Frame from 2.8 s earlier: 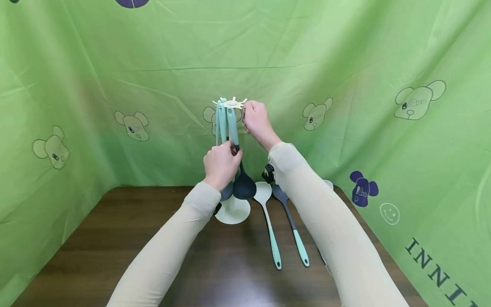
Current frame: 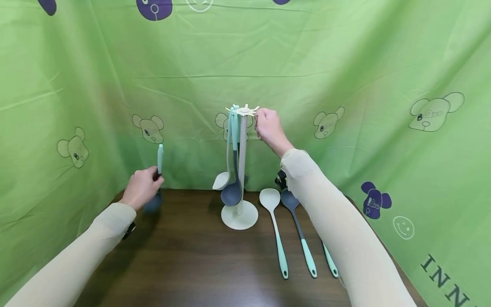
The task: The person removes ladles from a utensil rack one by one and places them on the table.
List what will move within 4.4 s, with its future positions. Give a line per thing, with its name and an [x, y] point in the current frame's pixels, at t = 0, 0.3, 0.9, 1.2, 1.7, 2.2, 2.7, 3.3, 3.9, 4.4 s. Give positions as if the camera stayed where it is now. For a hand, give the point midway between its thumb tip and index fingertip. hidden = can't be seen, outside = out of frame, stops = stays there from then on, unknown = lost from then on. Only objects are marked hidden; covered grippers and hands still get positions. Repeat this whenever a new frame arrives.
dark ladle with mint handle: [157, 177] [153, 181] [166, 192] [169, 206] [168, 221] [165, 228] [159, 229] [144, 229] [137, 226] [135, 226]
left hand: [163, 178] [159, 182] [172, 196] [178, 211] [175, 228] [172, 235] [165, 233] [148, 235] [137, 233] [136, 234]

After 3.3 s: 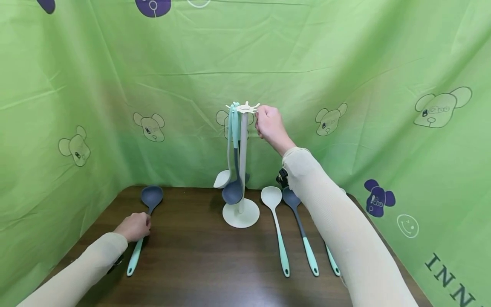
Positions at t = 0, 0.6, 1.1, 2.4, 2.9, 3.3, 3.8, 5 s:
dark ladle with mint handle: [236, 156] [236, 156] [236, 156] [236, 156] [236, 157] [236, 157] [236, 158] [188, 177]
left hand: [149, 233] [138, 231] [138, 232] [209, 189] [238, 162] [243, 160] [242, 160] [195, 182]

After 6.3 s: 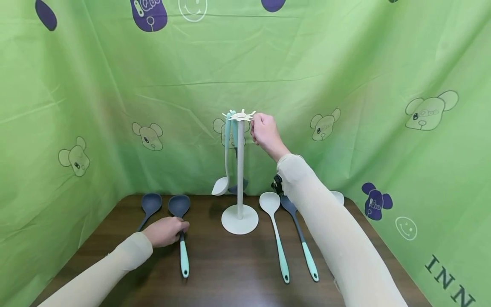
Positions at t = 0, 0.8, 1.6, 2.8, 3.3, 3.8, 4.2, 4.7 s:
dark ladle with mint handle: [182, 232] [181, 234] [163, 232] [161, 232] stops
left hand: [184, 236] [186, 236] [169, 232] [167, 234] [169, 234] [172, 219] [195, 209] [226, 175]

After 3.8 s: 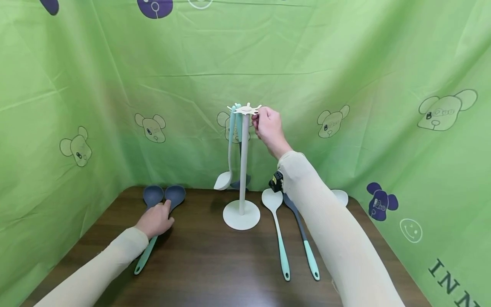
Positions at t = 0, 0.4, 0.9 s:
left hand: [173, 212] [197, 204] [228, 170]

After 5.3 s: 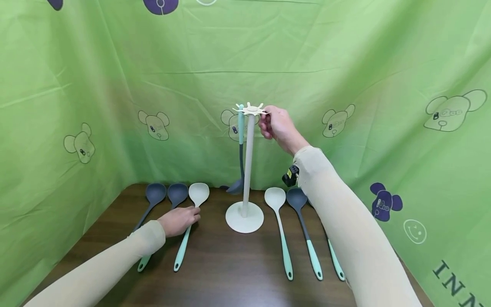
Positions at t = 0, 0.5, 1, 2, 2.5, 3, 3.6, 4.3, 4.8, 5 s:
left hand: [197, 222] [196, 222] [197, 223] [197, 224] [214, 208] [245, 170] [254, 159] [249, 156] [244, 154] [242, 163]
right hand: [269, 113] [269, 112] [267, 111] [272, 115] [276, 115] stops

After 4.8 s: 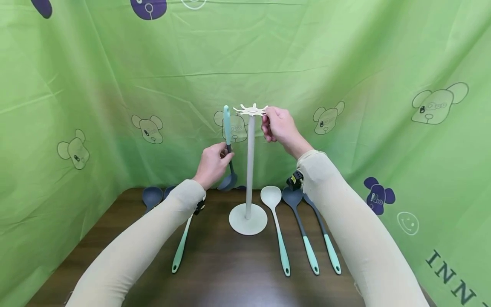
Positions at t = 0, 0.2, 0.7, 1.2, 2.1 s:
dark ladle with mint handle: [229, 152] [228, 159] [223, 178] [222, 192] [214, 224]
left hand: [237, 154] [236, 162] [231, 183] [228, 199] [223, 223]

